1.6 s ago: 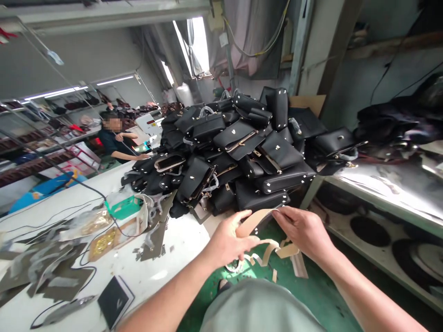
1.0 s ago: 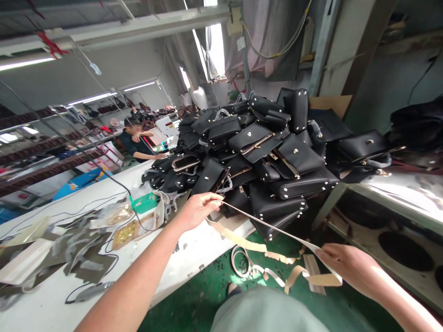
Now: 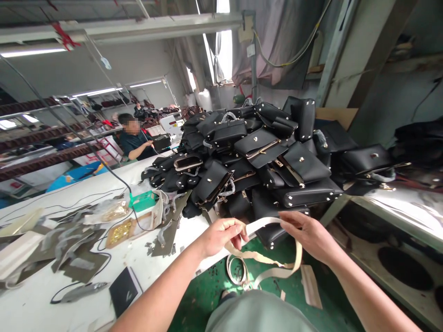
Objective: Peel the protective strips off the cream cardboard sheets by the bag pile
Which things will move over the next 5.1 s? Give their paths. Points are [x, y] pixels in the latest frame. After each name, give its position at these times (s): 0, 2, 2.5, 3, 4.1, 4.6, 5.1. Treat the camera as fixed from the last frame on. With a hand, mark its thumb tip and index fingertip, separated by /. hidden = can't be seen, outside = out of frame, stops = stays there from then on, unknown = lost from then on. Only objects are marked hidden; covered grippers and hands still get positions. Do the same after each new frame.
long beige tape strip: [263, 222] hidden [210, 244] [211, 236] [210, 246] [199, 240] [186, 234]
cream and olive panel with handle: hidden hidden [204, 230] hidden [185, 253] [179, 266] [175, 253]
black handbag with gold clasp: [209, 183] [209, 183] [206, 194] hidden [172, 205] stops

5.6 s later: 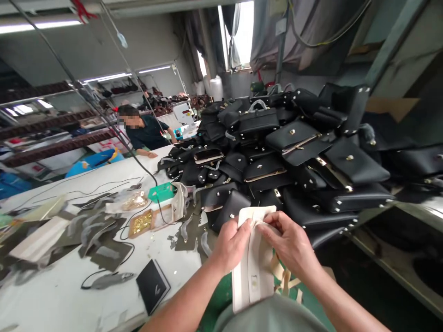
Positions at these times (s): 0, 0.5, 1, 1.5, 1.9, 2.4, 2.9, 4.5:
long beige tape strip: [280, 271] [285, 273] [285, 275] [286, 273] [304, 285] [286, 268] [291, 275] outside
cream and olive panel with handle: [253, 258] [259, 257] [264, 238] [262, 246] [274, 243] [263, 219] [273, 213] hidden
left hand: [254, 219]/[261, 215] [277, 234]/[274, 225] [274, 227]/[272, 230] [259, 208]/[260, 213] [264, 235]/[270, 231] [268, 236]/[274, 240] [286, 242]/[283, 238] outside
right hand: [261, 225]/[265, 228] [274, 229]/[276, 238] [272, 237]/[285, 253] [278, 244]/[281, 255] [286, 233]/[287, 243] [285, 245]/[297, 261] [286, 250]/[289, 263] outside

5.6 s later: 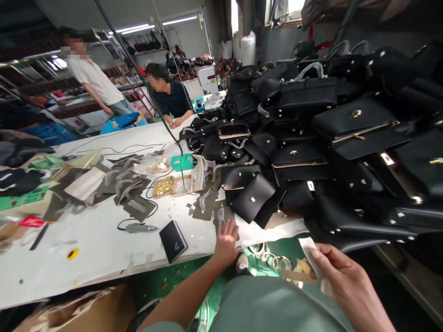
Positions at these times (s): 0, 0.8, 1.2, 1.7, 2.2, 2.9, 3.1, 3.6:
long beige tape strip: [310, 256] [296, 257] [299, 278] [320, 270] [341, 263] [355, 263] [349, 259] [332, 247]
cream and olive panel with handle: [224, 221] [230, 228] [290, 252] [323, 250] [324, 232] [328, 227] [300, 208] [296, 200]
left hand: [243, 249]/[242, 229] [233, 234]/[237, 228] [274, 229]/[275, 237] [316, 239]/[312, 230] [311, 214]/[299, 205] [311, 225]/[296, 208] [288, 211]/[288, 208] [306, 228]/[309, 224]
right hand: [311, 250]/[308, 257] [294, 245]/[294, 261] [290, 248]/[301, 262] [316, 241]/[318, 252] [342, 245]/[337, 252] [353, 227]/[344, 235] unknown

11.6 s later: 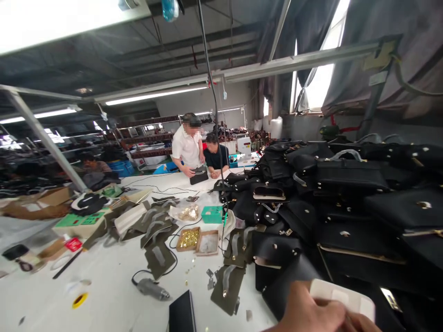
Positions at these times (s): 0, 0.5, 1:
cream and olive panel with handle: [341, 304] [329, 302] [346, 316]
left hand: [337, 306]/[338, 303] [325, 288]/[320, 282] outside

